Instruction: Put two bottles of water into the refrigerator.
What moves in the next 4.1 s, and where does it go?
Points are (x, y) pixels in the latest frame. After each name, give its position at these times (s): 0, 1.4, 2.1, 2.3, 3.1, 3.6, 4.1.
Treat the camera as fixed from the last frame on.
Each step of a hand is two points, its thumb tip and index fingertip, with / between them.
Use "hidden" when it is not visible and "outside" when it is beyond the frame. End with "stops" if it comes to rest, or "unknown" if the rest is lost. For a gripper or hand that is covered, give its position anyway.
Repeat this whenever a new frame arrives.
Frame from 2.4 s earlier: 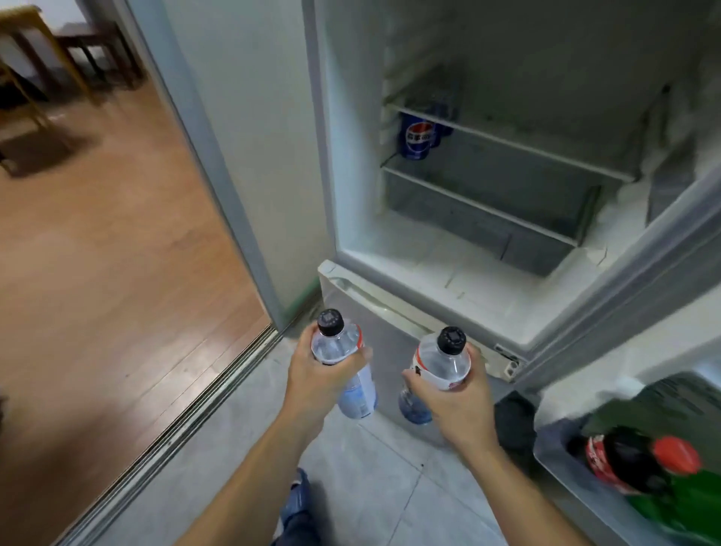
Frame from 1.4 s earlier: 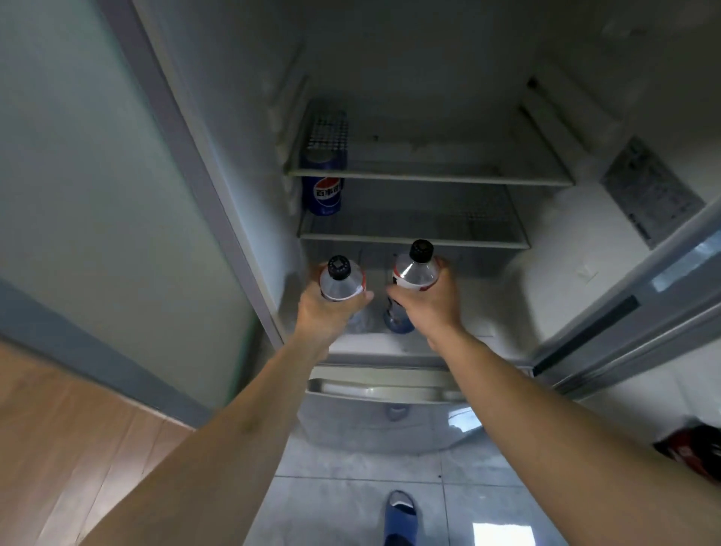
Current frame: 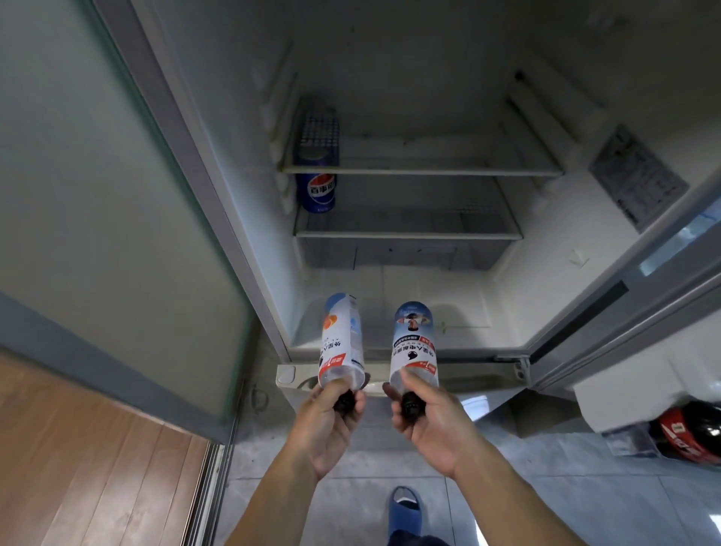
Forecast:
black-capped water bottle with white and red label: (341, 347) (352, 179) (353, 177) (353, 182) (353, 182) hidden hidden
black-capped water bottle with white and red label: (413, 353) (385, 177) (385, 171) (386, 178) (386, 178) hidden hidden
left hand: (357, 383)/(358, 377) (361, 212)/(354, 179) (358, 244)/(352, 193) (369, 264)/(364, 226) outside/(336, 499) unknown
right hand: (393, 380)/(391, 384) (376, 207)/(392, 184) (395, 217)/(398, 182) (386, 239)/(390, 203) outside outside outside

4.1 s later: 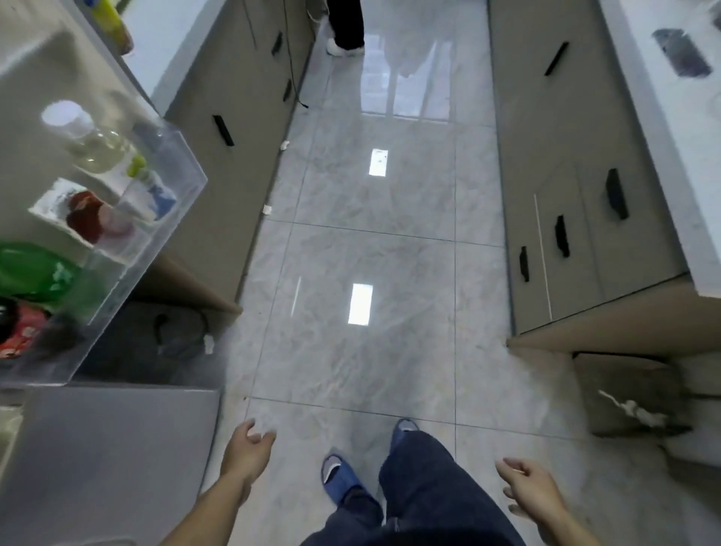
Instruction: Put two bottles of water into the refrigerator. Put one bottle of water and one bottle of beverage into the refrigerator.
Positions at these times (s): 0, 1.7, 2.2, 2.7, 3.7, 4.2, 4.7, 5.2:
large blue-capped water bottle: hidden (44, 17) (44, 17) (44, 17) (87, 22) (102, 47) (200, 97) (294, 163)
yellow-labelled iced tea bottle: hidden outside outside outside outside outside (214, 5) (276, 83)

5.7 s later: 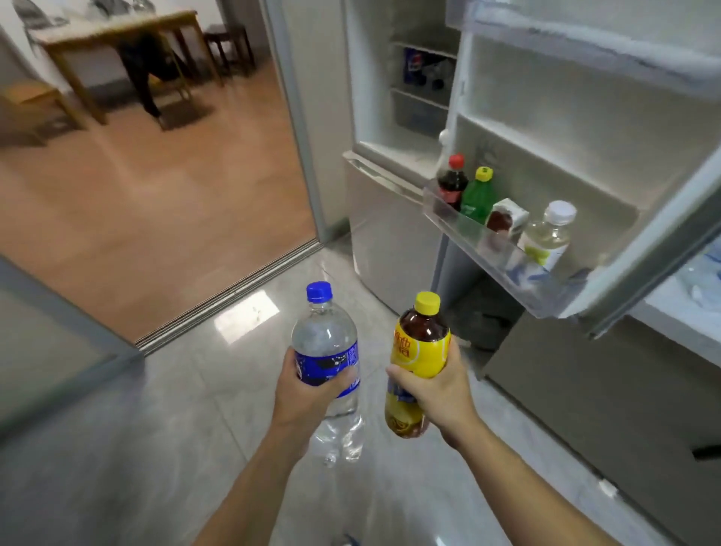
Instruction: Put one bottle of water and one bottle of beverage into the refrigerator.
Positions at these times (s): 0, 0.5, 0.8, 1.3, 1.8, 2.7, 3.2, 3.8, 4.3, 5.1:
large blue-capped water bottle: (329, 366) (285, 290) (284, 232) (322, 167) (377, 131) (425, 126) (408, 116) (382, 132) (379, 151) (446, 103)
yellow-labelled iced tea bottle: (417, 364) (337, 286) (333, 223) (363, 178) (411, 141) (446, 121) (439, 124) (420, 155) (415, 145) (462, 96)
left hand: (355, 378)/(321, 338) (289, 275)/(272, 255) (285, 207)/(276, 197) (315, 139)/(314, 130) (372, 105)/(374, 96) (419, 105)/(427, 90) (415, 66)/(414, 80) (368, 112)/(369, 98) (366, 126)/(367, 148) (431, 87)/(428, 95)
right hand: (388, 373)/(419, 337) (310, 283)/(336, 256) (308, 213)/(334, 197) (339, 162)/(365, 159) (389, 125)/(417, 122) (432, 102)/(458, 99) (447, 86)/(453, 100) (407, 159)/(420, 164) (403, 138)/(394, 161) (438, 98)/(450, 111)

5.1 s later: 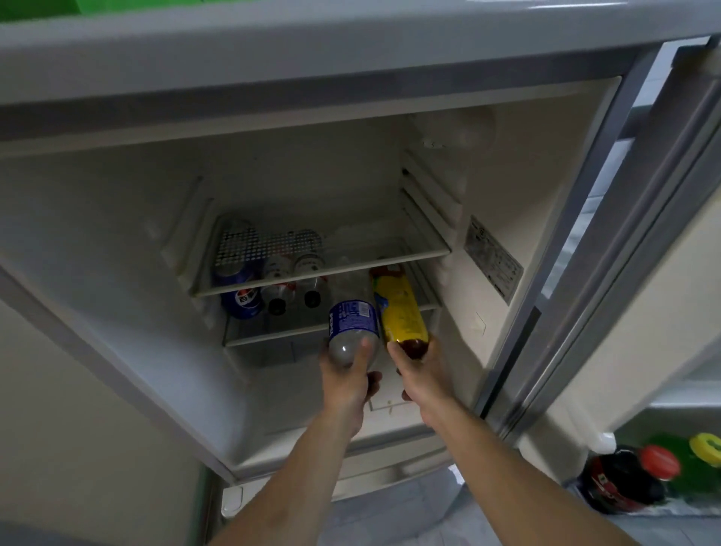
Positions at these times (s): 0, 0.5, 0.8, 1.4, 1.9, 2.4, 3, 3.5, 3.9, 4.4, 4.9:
large blue-capped water bottle: (353, 319) (354, 287) (348, 266) (346, 279) stops
yellow-labelled iced tea bottle: (399, 310) (391, 281) (381, 258) (382, 263) (382, 263) hidden hidden hidden hidden hidden hidden
left hand: (371, 337)/(346, 337) (375, 338)/(363, 295) (360, 307)/(356, 264) (384, 359)/(365, 312) (405, 475)/(405, 449) outside outside outside outside outside unknown
right hand: (388, 341)/(406, 338) (394, 321)/(418, 286) (386, 312)/(400, 268) (383, 338)/(395, 301) (446, 488)/(447, 473) outside outside outside outside outside unknown

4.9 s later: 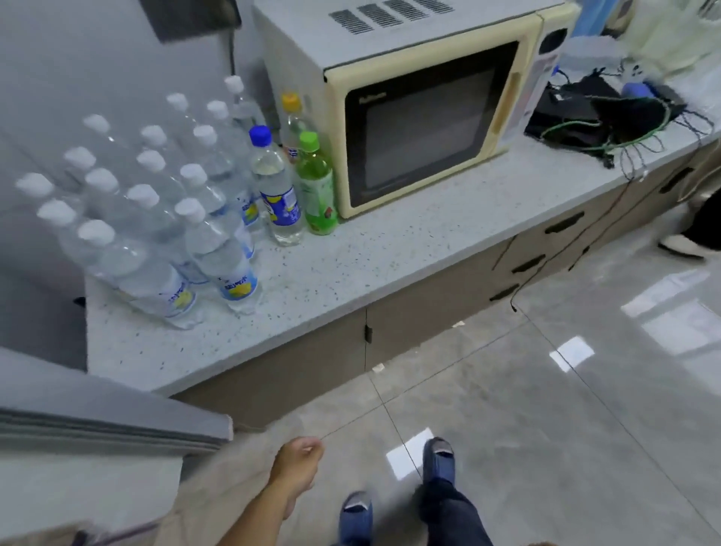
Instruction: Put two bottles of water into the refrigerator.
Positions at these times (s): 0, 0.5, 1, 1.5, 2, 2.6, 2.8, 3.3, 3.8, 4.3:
white-capped water bottle with pale blue label: (144, 277) (144, 277) (144, 277) (143, 275) (186, 314) (332, 518) outside outside outside hidden
white-capped water bottle with blue lemon label: (221, 258) (221, 258) (221, 258) (223, 256) (275, 264) (355, 412) (339, 499) outside outside outside

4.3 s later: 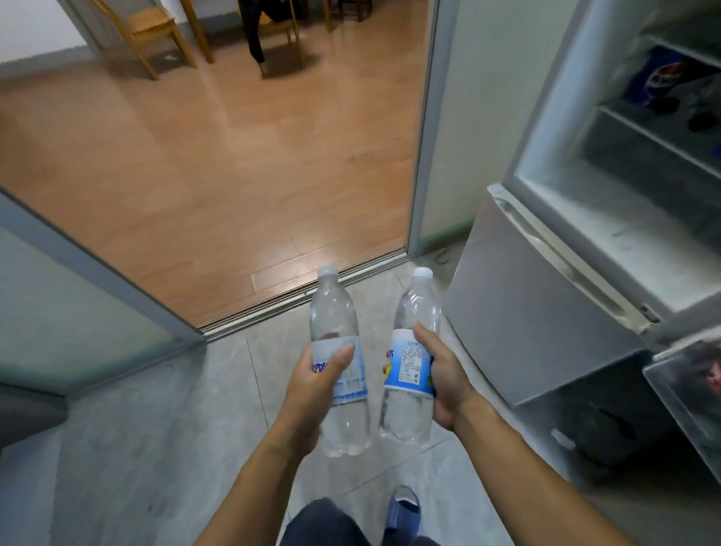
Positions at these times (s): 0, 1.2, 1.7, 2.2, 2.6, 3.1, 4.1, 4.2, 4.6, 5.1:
white-capped water bottle with pale blue label: (339, 362) (637, 9) outside outside outside outside outside outside hidden hidden
white-capped water bottle with blue lemon label: (411, 358) outside outside outside outside outside outside outside hidden hidden
left hand: (352, 347)/(347, 343) (641, 40)/(641, 11) outside outside outside outside outside outside outside/(662, 286) (497, 432)/(490, 424)
right hand: (409, 329)/(386, 346) (715, 31)/outside outside outside outside outside outside outside outside/(655, 386) outside/(374, 542)

